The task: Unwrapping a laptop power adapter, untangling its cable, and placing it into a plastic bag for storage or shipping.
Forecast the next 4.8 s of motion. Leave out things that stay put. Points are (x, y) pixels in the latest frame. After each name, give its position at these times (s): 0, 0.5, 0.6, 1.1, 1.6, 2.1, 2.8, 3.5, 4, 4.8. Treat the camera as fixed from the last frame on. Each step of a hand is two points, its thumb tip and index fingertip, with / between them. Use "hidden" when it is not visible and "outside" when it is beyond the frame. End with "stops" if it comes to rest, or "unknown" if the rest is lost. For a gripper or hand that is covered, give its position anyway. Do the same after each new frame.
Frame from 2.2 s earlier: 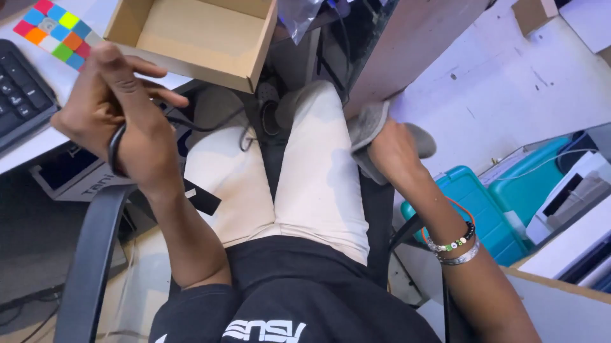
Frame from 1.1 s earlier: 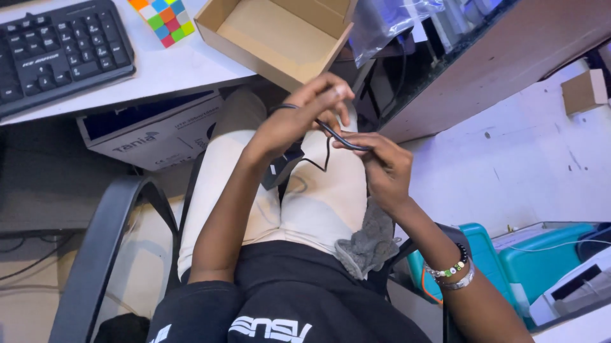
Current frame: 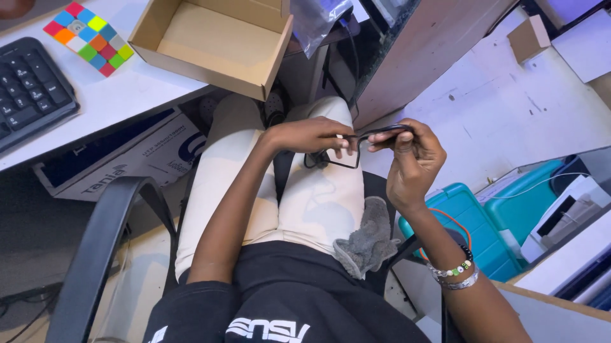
black laptop power adapter with cable: (325, 158) (303, 132) (287, 141) (272, 147) (294, 141) (299, 157) (321, 164) (327, 108) (325, 133) (286, 157)
left hand: (350, 146)/(360, 150) (307, 73)/(327, 97) (284, 75)/(310, 97) (225, 88)/(249, 87) (239, 69)/(277, 79) (269, 86)/(265, 87) (331, 127)/(347, 105) (336, 115)/(342, 111) (356, 128)/(356, 103) (240, 81)/(263, 80)
right hand: (408, 132)/(393, 129) (396, 119)/(371, 122) (362, 110)/(340, 127) (283, 145)/(295, 184) (296, 158)/(290, 169) (311, 180)/(306, 167) (324, 182)/(319, 180) (347, 121)/(336, 127) (359, 112)/(353, 95) (297, 186)/(289, 199)

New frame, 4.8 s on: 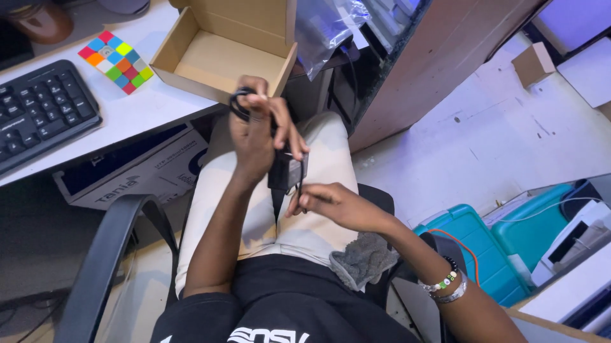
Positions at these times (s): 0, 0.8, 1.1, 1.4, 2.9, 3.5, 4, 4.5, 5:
black laptop power adapter with cable: (285, 168) (293, 153) (325, 144) (337, 139) (257, 149) (284, 171) (245, 166) (296, 140) (327, 151)
left hand: (245, 98)/(266, 97) (281, 140)/(303, 114) (349, 174)/(336, 137) (359, 136)/(342, 143) (219, 89)/(244, 98) (287, 158)/(294, 114) (168, 92)/(206, 91) (299, 146)/(316, 131) (350, 168)/(336, 156)
right hand: (296, 195)/(288, 209) (314, 161)/(300, 162) (342, 133)/(356, 129) (380, 128)/(365, 129) (285, 172)/(277, 169) (316, 177)/(305, 177) (296, 207)/(292, 214) (308, 180)/(299, 182) (353, 146)/(362, 144)

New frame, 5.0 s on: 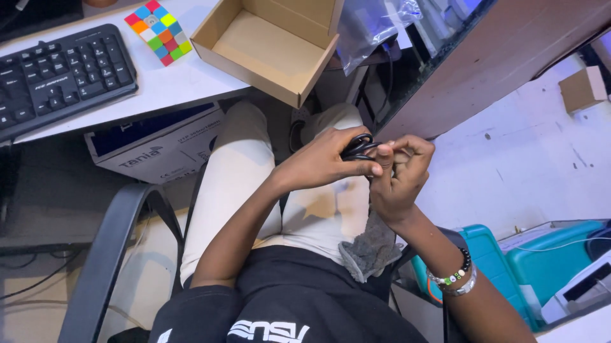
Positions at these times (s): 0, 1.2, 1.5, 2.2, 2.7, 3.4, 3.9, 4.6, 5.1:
black laptop power adapter with cable: (358, 149) (312, 169) (296, 163) (326, 163) (355, 154) (324, 136) (335, 151) (332, 147) (342, 147)
left hand: (379, 169)/(366, 154) (364, 137)/(353, 122) (327, 101)/(321, 105) (343, 106)/(334, 108) (390, 119)/(367, 118) (330, 95)/(323, 101) (358, 101)/(354, 110) (334, 78)/(339, 89) (360, 100)/(350, 86)
right hand: (386, 147)/(395, 146) (322, 169)/(320, 174) (306, 157)/(310, 160) (346, 148)/(334, 148) (360, 157)/(367, 136) (322, 153)/(345, 105) (322, 170)/(317, 151) (323, 197)/(328, 158) (334, 201)/(330, 173)

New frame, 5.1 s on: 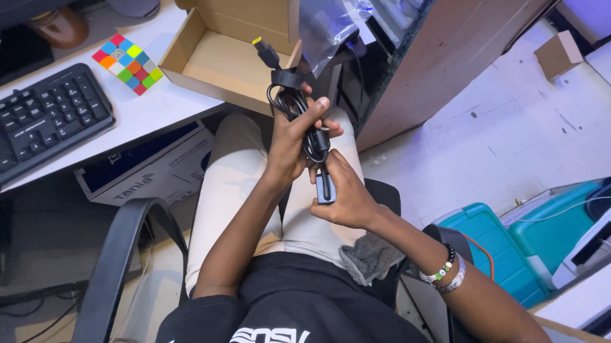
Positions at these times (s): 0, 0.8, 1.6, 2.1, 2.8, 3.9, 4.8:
black laptop power adapter with cable: (317, 148) (309, 146) (347, 169) (321, 160) (326, 159) (344, 157) (308, 171)
left hand: (324, 100)/(315, 88) (311, 99)/(312, 95) (378, 153)/(379, 156) (314, 95)/(332, 121) (334, 115)/(330, 114) (337, 108)/(339, 89) (187, 64)/(214, 68)
right hand: (318, 201)/(310, 174) (309, 188)/(310, 171) (336, 173)/(347, 182) (310, 181)/(327, 185) (312, 160)/(333, 176) (326, 159)/(345, 177) (299, 193)/(319, 206)

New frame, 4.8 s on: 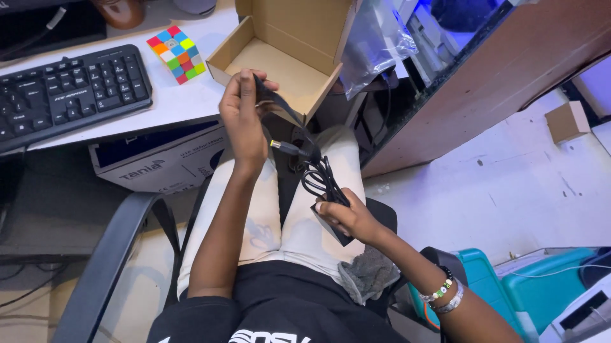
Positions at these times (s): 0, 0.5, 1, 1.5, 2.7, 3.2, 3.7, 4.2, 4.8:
black laptop power adapter with cable: (330, 189) (342, 201) (355, 187) (347, 169) (385, 192) (371, 179) (346, 170) (329, 209) (358, 205)
left hand: (243, 71)/(264, 78) (285, 108)/(306, 121) (336, 143)/(347, 128) (325, 133)/(306, 137) (372, 174)/(386, 178) (354, 158)/(362, 163) (324, 151)/(335, 155) (339, 197)/(338, 182) (364, 173)/(361, 167)
right hand: (315, 208)/(332, 224) (328, 211)/(341, 228) (334, 191)/(344, 208) (327, 176)/(341, 192) (365, 190)/(369, 208) (349, 183)/(360, 196) (323, 177)/(334, 189) (316, 226)/(338, 233) (336, 220)/(358, 234)

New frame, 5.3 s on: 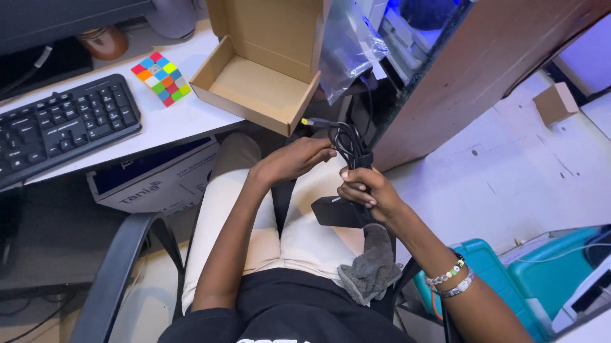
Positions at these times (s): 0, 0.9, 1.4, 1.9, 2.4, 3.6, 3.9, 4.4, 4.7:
black laptop power adapter with cable: (357, 176) (356, 177) (368, 192) (342, 199) (331, 198) (347, 205) (337, 201) (319, 189) (324, 189)
left hand: (333, 150)/(342, 147) (322, 154)/(335, 151) (352, 178)/(349, 170) (341, 161)/(343, 163) (328, 157)/(328, 152) (371, 186)/(372, 179) (362, 180)/(359, 176) (337, 164)/(335, 160) (344, 165)/(334, 167)
right hand: (341, 178)/(363, 186) (344, 172)/(366, 182) (360, 189)/(380, 201) (330, 199)/(348, 209) (319, 203)/(333, 213) (330, 219)/(343, 225) (324, 217)/(334, 225) (314, 200)/(328, 210) (316, 199)/(330, 208)

